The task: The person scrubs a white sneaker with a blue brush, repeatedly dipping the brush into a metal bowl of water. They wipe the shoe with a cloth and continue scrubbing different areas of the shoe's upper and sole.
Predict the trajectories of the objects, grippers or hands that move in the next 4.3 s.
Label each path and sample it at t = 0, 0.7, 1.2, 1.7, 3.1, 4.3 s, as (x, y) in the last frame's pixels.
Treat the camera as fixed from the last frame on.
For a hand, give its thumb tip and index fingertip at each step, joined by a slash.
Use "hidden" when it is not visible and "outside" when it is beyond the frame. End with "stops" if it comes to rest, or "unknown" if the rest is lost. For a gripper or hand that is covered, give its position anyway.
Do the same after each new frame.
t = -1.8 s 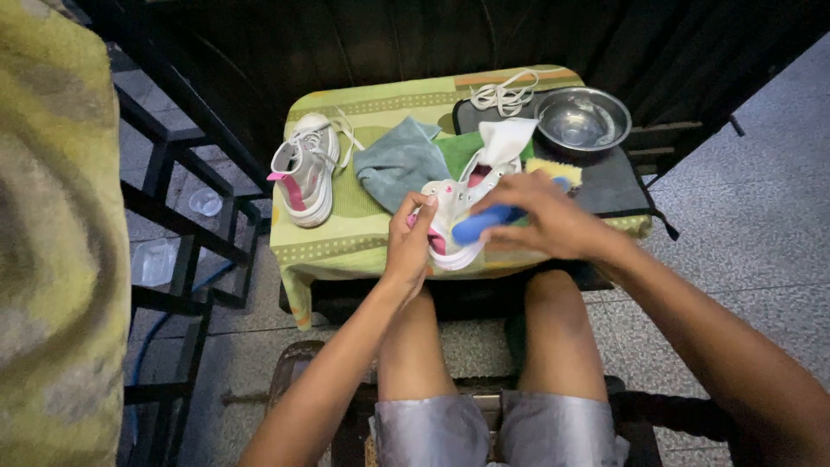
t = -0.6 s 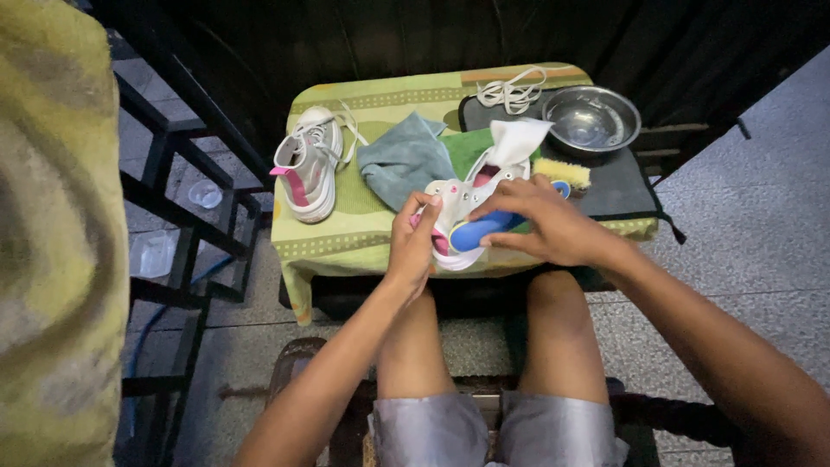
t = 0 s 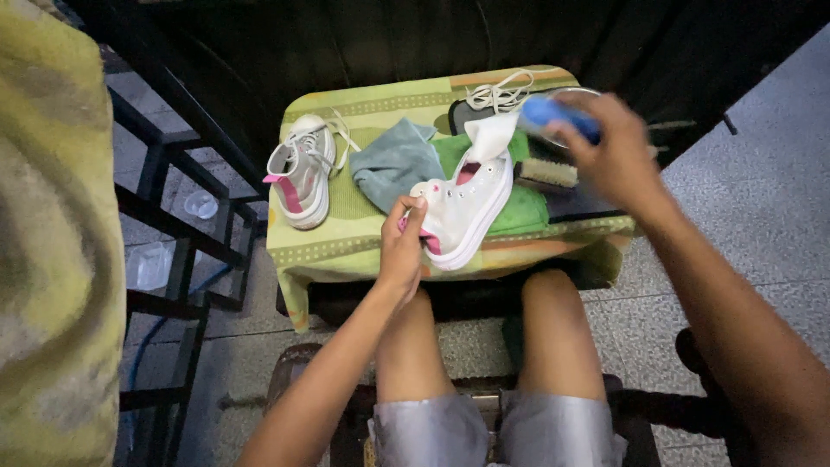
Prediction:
blue scrub brush: (578, 127) (594, 116) (573, 142) (503, 200) (536, 167) (551, 164)
left hand: (418, 201)/(421, 207) (414, 199)/(418, 208) (414, 199)/(424, 202) (421, 204)/(429, 206) (435, 205)/(441, 209) (424, 205)/(432, 207)
right hand: (558, 123)/(554, 94) (591, 122)/(594, 106) (549, 147)/(564, 113) (483, 208)/(483, 190) (513, 175)/(528, 153) (528, 170)/(543, 147)

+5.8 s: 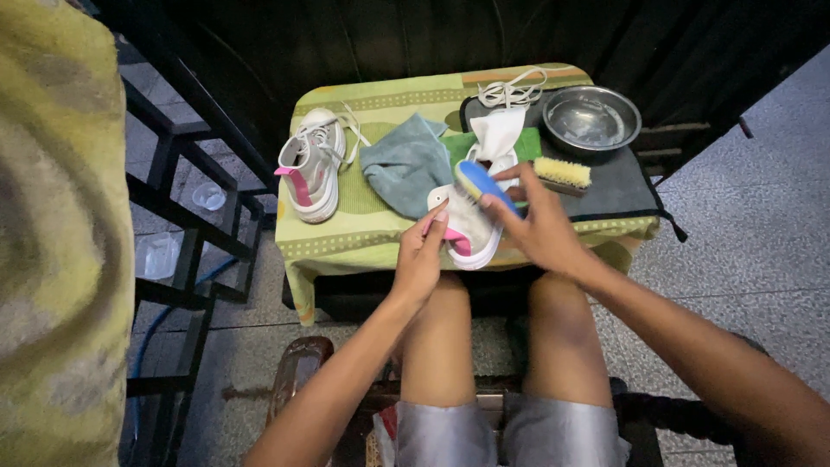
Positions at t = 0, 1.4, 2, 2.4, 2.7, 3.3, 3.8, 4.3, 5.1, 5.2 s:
blue scrub brush: (498, 198) (495, 205) (492, 218) (523, 198) (517, 209) (512, 203) (513, 210) (500, 229) (533, 180) (508, 222)
left hand: (442, 215)/(449, 198) (430, 203)/(451, 196) (423, 202)/(446, 192) (447, 209)/(450, 192) (444, 206)/(458, 201) (434, 199)/(446, 204) (432, 203)/(446, 209) (436, 199)/(449, 207) (434, 206)/(448, 210) (436, 207)/(449, 208)
right hand: (481, 201)/(492, 179) (480, 218)/(477, 185) (479, 227)/(470, 193) (510, 210)/(500, 175) (498, 217)/(494, 194) (491, 227)/(488, 198) (491, 235)/(488, 207) (476, 261)/(471, 227) (508, 199)/(510, 171) (486, 239)/(483, 218)

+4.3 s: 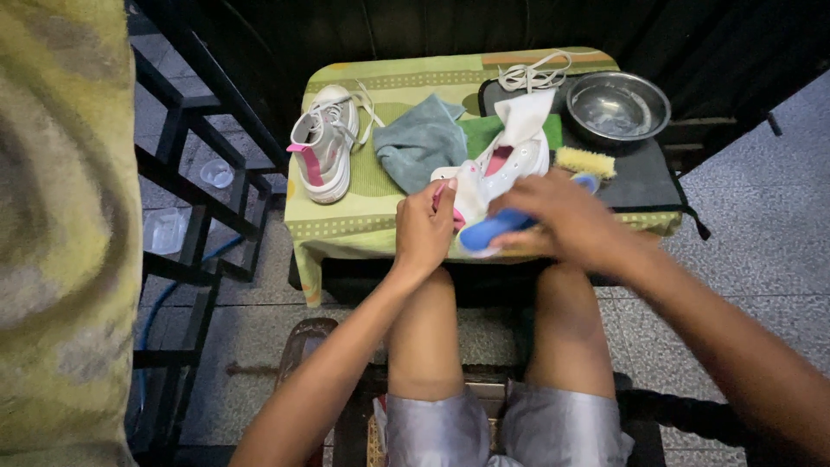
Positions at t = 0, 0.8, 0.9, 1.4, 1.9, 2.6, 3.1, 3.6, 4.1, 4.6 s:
blue scrub brush: (519, 218) (556, 168) (527, 211) (544, 179) (528, 188) (509, 198) (504, 215) (517, 199) (519, 194) (490, 230)
left hand: (452, 184)/(465, 193) (450, 191)/(463, 196) (451, 192)/(464, 194) (457, 192)/(471, 198) (445, 182)/(451, 180) (438, 176)/(450, 182) (433, 176)/(447, 184) (438, 174)/(453, 183) (443, 173)/(452, 184) (444, 172)/(453, 181)
right hand: (492, 250)/(488, 214) (528, 187)/(533, 158) (503, 227)/(500, 206) (516, 198)/(517, 170) (504, 210)/(503, 177) (493, 210)/(476, 186) (482, 226)/(465, 200) (495, 210)/(478, 189) (496, 214)/(483, 193) (470, 255)/(456, 234)

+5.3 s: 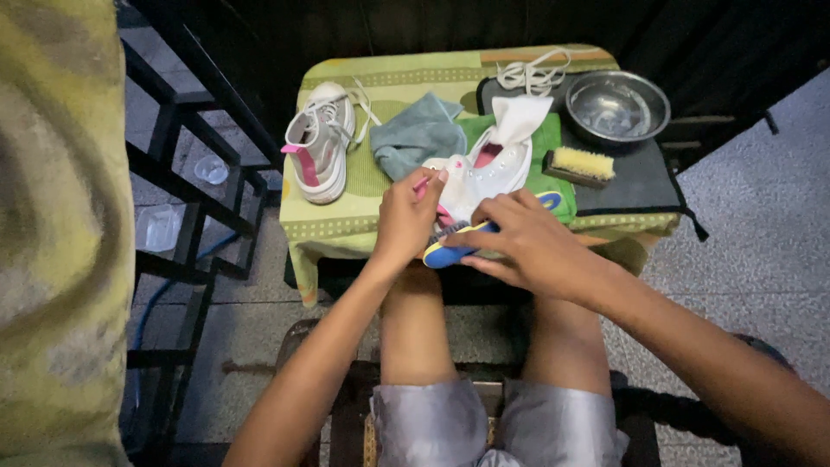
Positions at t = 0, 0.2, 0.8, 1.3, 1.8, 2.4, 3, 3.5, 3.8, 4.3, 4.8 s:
blue scrub brush: (485, 233) (526, 196) (523, 182) (656, 98) (673, 56) (503, 197) (501, 209) (509, 206) (510, 205) (486, 232) (500, 226)
right hand: (466, 262)/(454, 243) (501, 222)/(491, 199) (496, 200)/(485, 181) (647, 106)/(659, 75) (659, 65)/(679, 28) (482, 216)/(475, 183) (480, 230)/(478, 207) (489, 231)/(484, 210) (491, 233)/(485, 206) (468, 259)/(466, 242) (481, 254)/(473, 233)

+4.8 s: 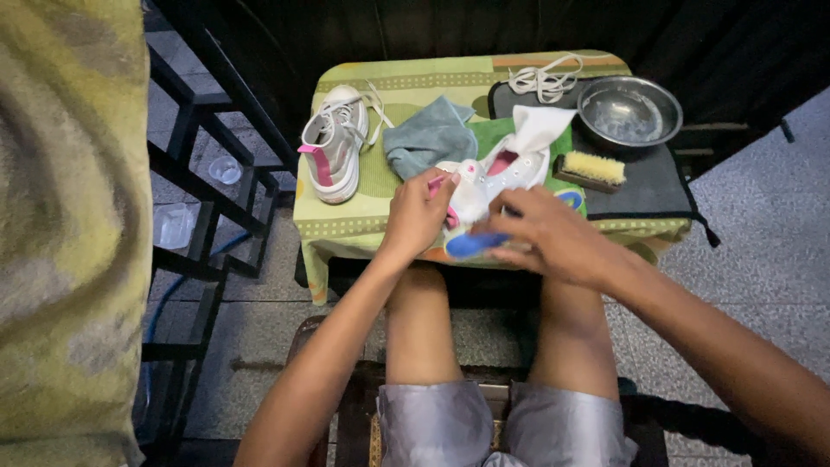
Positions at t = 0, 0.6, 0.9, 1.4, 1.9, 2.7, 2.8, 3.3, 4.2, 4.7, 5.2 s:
blue scrub brush: (508, 227) (518, 203) (530, 192) (530, 195) (544, 190) (563, 176) (578, 168) (576, 169) (544, 211) (542, 206) (524, 193)
right hand: (489, 255)/(482, 234) (496, 223)/(489, 202) (507, 209)/(499, 178) (507, 203)/(500, 175) (521, 200)/(520, 173) (548, 186)/(552, 153) (559, 182)/(565, 149) (558, 179)/(557, 143) (522, 223)/(516, 188) (523, 218)/(516, 189) (501, 206)/(497, 167)

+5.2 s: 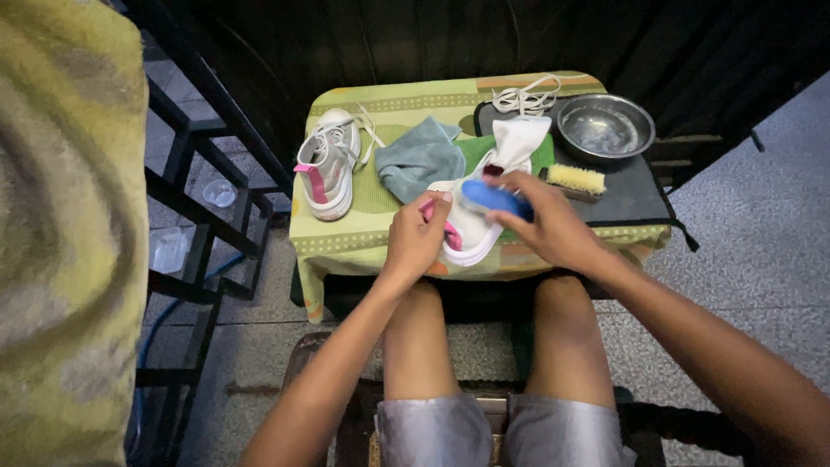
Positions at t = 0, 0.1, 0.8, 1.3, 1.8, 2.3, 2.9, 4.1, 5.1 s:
white unlaced sneaker with pink heel: (482, 201) (482, 201) (483, 202) (483, 202) (483, 201) (486, 200) (484, 203) (487, 202) (414, 115)
blue scrub brush: (511, 205) (510, 209) (495, 201) (484, 218) (486, 212) (488, 210) (511, 221) (586, 160) (527, 175)
left hand: (447, 200)/(453, 203) (444, 199)/(453, 203) (427, 188)/(450, 197) (425, 187)/(440, 205) (441, 224)/(461, 215) (449, 223)/(471, 203) (448, 225)/(472, 193) (454, 217)/(470, 202) (352, 169)/(360, 150)
right hand: (490, 218)/(485, 181) (488, 218)/(485, 184) (477, 209)/(474, 174) (464, 228)/(461, 189) (467, 226)/(464, 190) (466, 223)/(463, 181) (491, 209)/(492, 179) (567, 168)/(572, 141) (432, 199)/(428, 171)

